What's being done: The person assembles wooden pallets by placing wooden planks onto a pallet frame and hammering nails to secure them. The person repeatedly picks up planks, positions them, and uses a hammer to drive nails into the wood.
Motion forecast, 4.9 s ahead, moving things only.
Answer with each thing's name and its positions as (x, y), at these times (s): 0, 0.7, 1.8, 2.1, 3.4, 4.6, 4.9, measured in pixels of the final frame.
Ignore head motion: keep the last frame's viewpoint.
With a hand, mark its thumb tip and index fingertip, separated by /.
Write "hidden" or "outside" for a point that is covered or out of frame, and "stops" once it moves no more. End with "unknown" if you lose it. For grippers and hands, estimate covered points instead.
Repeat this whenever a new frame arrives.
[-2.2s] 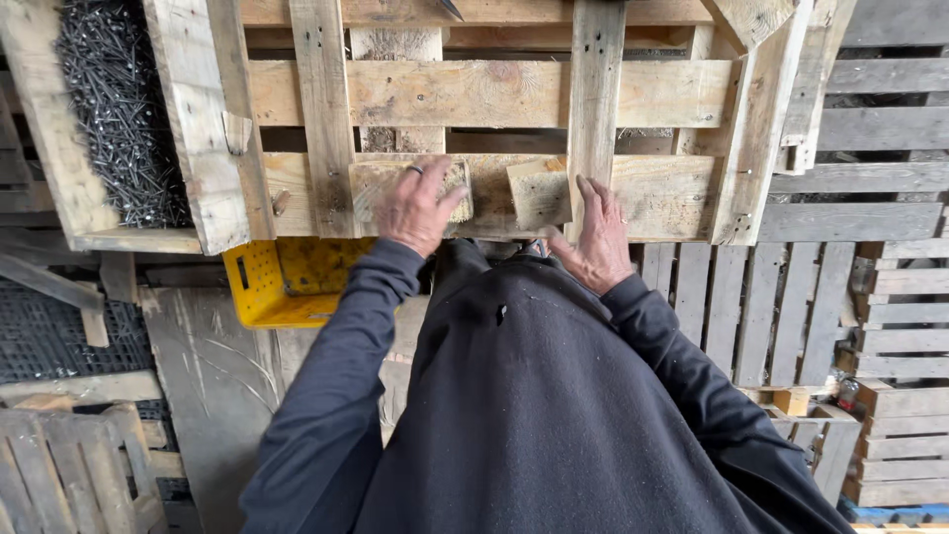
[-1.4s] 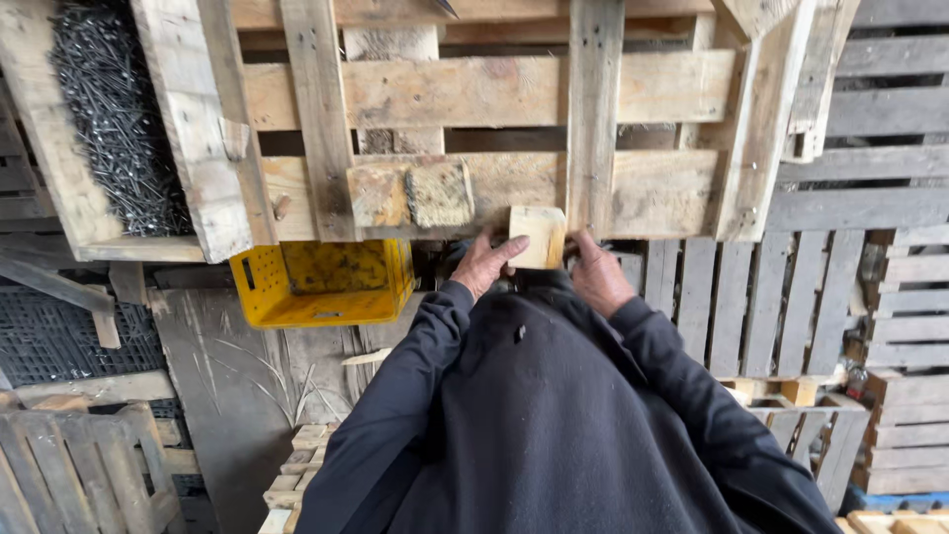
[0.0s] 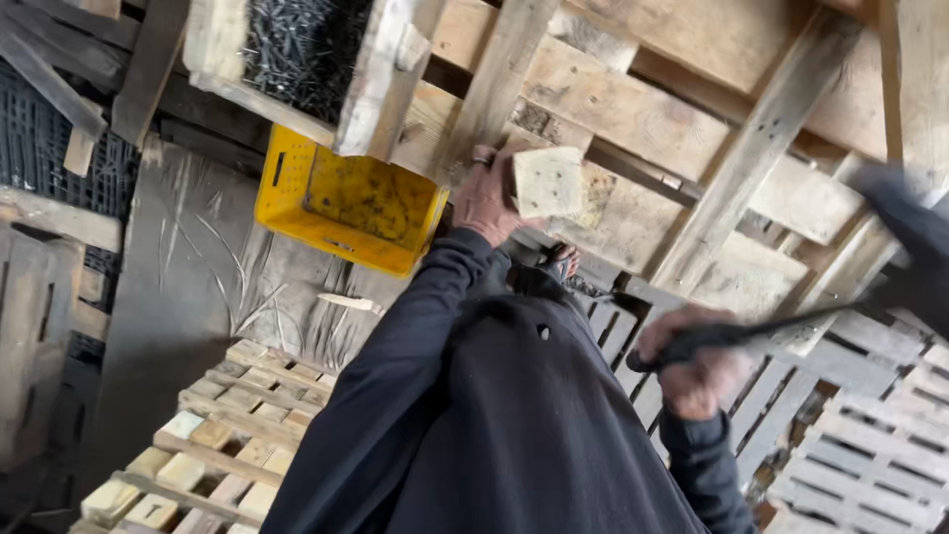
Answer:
claw hammer with black grip: (793, 319) (715, 439) (717, 111) stops
pale wooden block: (546, 182) (563, 182) (635, 271) (719, 329) (769, 315) (802, 329) (802, 329)
rough brownish wooden block: (535, 186) (535, 186) (535, 186) (535, 186) (535, 186) (512, 206) (512, 206)
rough stained wooden block: (586, 209) (586, 209) (586, 209) (586, 209) (586, 209) (649, 275) (658, 279)
left hand: (543, 221)/(523, 150) (554, 223)/(534, 150) (600, 309)/(593, 230) (643, 361)/(649, 276) (517, 261)/(501, 232) (479, 252)/(505, 157) (470, 190)/(475, 189)
right hand: (701, 360)/(681, 359) (646, 396)/(642, 363) (621, 330)/(642, 251) (677, 361)/(743, 312) (748, 344)/(790, 280) (621, 303)/(665, 240) (899, 208)/(925, 227)

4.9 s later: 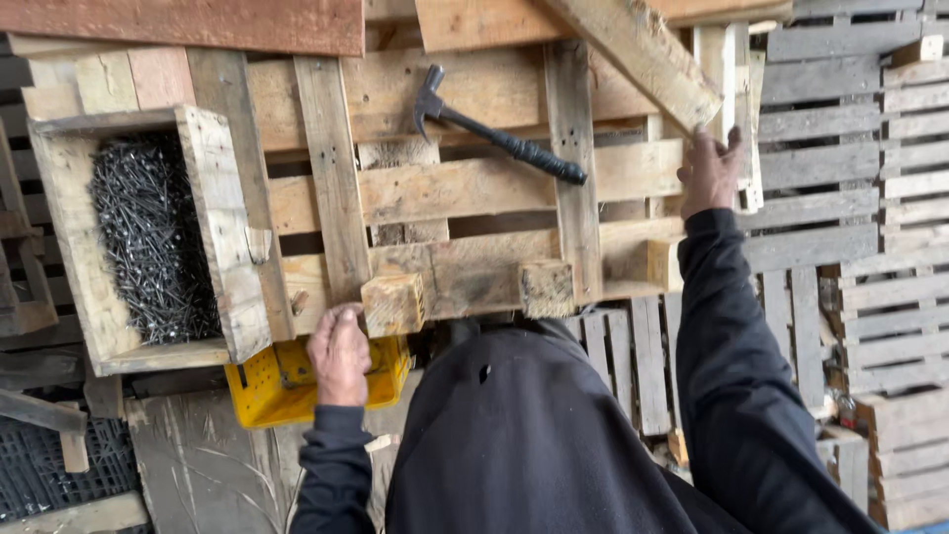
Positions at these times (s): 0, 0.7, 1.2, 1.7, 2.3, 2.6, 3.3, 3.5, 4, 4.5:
long knotted wooden plank: (638, 52) (371, 67) (249, 97) (459, 236) (509, 258) (503, 258) (524, 279) (532, 282) (540, 287) (544, 284)
left hand: (353, 313)/(361, 307) (415, 116)/(384, 102) (136, 194)/(180, 176) (327, 287)/(359, 269) (432, 297)/(432, 301) (592, 314)/(568, 285) (651, 304)/(659, 238) (649, 307)/(657, 244) (644, 305)/(654, 241) (641, 311)/(663, 234)
right hand: (690, 128)/(729, 124) (408, 292)/(395, 257) (598, 284)/(591, 269) (720, 251)/(707, 231) (695, 280)/(689, 271) (676, 307)/(696, 264) (640, 291)/(656, 244) (644, 282)/(653, 241) (641, 296)/(650, 244) (641, 295)/(654, 240)

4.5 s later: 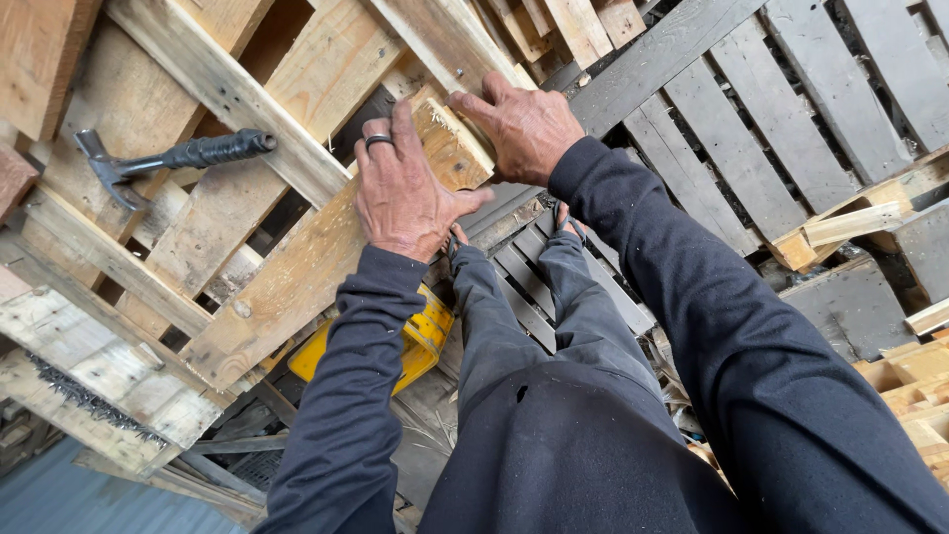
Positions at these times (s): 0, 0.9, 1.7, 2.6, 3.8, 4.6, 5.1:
claw hammer with black grip: (166, 159) (166, 159) (166, 159) (166, 159) (167, 140) (574, 301) (597, 308)
left hand: (480, 199)/(400, 99) (496, 215)/(426, 118) (456, 207)/(395, 115) (462, 200)/(402, 116) (437, 134)/(426, 102) (376, 79)/(384, 76) (369, 165)/(385, 163)
right hand: (498, 164)/(449, 90) (513, 159)/(468, 72) (495, 150)/(450, 97) (498, 172)/(457, 100) (254, 139)/(224, 107) (576, 357)/(595, 347) (574, 366)/(585, 356)

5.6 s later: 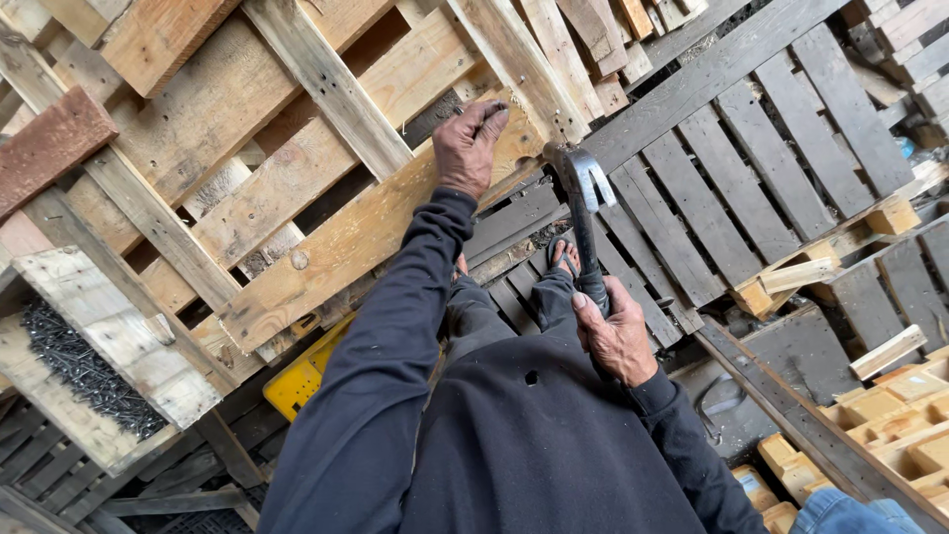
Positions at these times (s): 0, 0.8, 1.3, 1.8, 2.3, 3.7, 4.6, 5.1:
claw hammer with black grip: (584, 237) (570, 185) (581, 197) (636, 246) (597, 256) (484, 109) (768, 262) (905, 213)
left hand: (505, 118)/(501, 111) (519, 126)/(525, 109) (476, 121)/(478, 106) (487, 140)/(499, 122) (480, 138)/(454, 99) (517, 168)/(501, 148) (462, 147)/(455, 129) (456, 124)/(457, 115)
right hand: (576, 297)/(581, 294) (590, 241)/(596, 254) (584, 249)/(586, 266) (621, 302)/(610, 315) (584, 305)/(580, 320) (515, 122)/(558, 152) (719, 302)/(669, 261) outside/(914, 183)

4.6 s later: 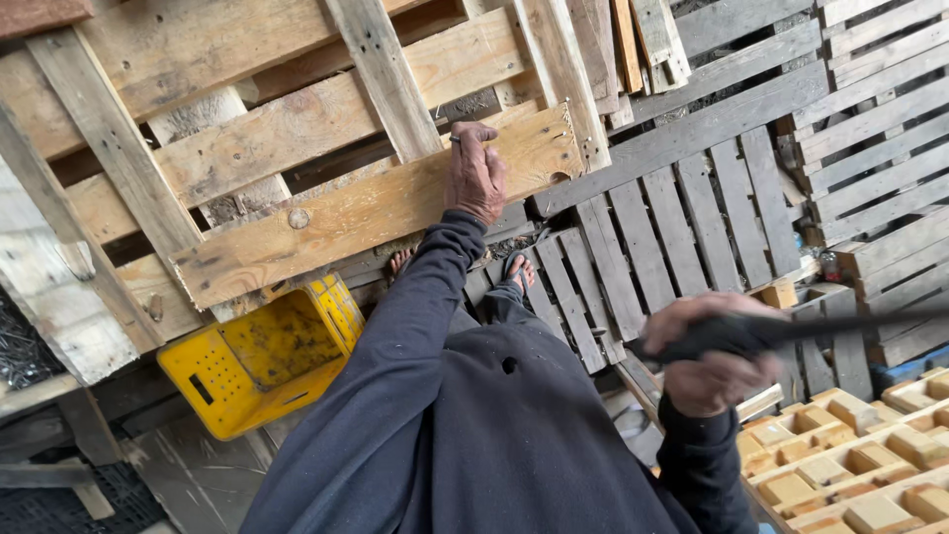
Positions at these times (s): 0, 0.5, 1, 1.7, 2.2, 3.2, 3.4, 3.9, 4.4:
claw hammer with black grip: (808, 329) (910, 314) (725, 188) (589, 218) (591, 222) (583, 236) (722, 261) (842, 275) (862, 235)
left hand: (488, 155)/(489, 137) (488, 132)/(489, 124) (483, 125)/(482, 123) (443, 106)/(455, 111) (515, 136)/(513, 122) (544, 161)/(545, 152) (516, 125)/(528, 107) (447, 106)/(445, 102) (448, 103)/(446, 99)
right hand: (733, 352)/(688, 309) outside/(902, 290) (690, 257)/(666, 249) (580, 259)/(574, 275) (580, 260)/(577, 277) (584, 280)/(585, 297) (649, 319)/(625, 304) (856, 307)/(792, 290) (859, 274)/(789, 234)

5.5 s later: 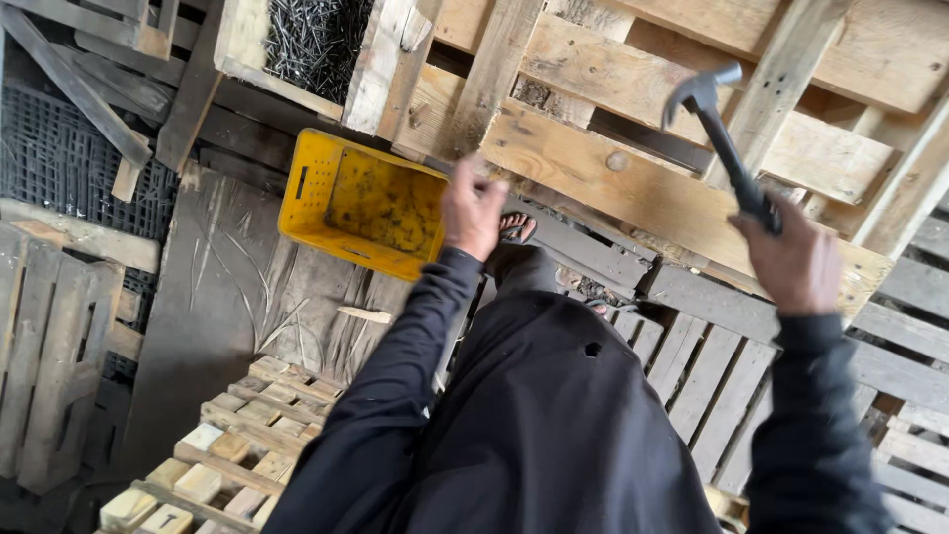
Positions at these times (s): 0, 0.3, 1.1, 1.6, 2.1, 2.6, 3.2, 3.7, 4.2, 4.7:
claw hammer with black grip: (727, 156) (705, 120) (707, 162) (707, 162) (707, 162) (707, 162) (707, 162) (707, 162) (681, 152) (769, 173)
long knotted wooden plank: (675, 211) (675, 211) (660, 206) (665, 225) (673, 236) (676, 237) (685, 247) (687, 230) stops
handful of steel nails: hidden hidden hidden hidden hidden hidden hidden (604, 160) (619, 161) (594, 231)
left hand: (507, 182)/(488, 154) (485, 194)/(480, 113) (492, 191)/(513, 112) (613, 259)/(660, 176) (621, 260)/(670, 189) (621, 261)/(674, 190) (627, 264)/(690, 200) (616, 119)/(623, 143) (617, 140)/(632, 135) (588, 229)/(590, 235)
right hand: (732, 218)/(766, 192) (721, 160)/(741, 142) (514, 210)/(529, 187) (630, 288)/(688, 265) (623, 256)/(640, 236) (628, 251)/(642, 233) (624, 259)/(649, 237) (660, 302)/(683, 286) (703, 215)/(726, 189) (778, 228)/(802, 213)

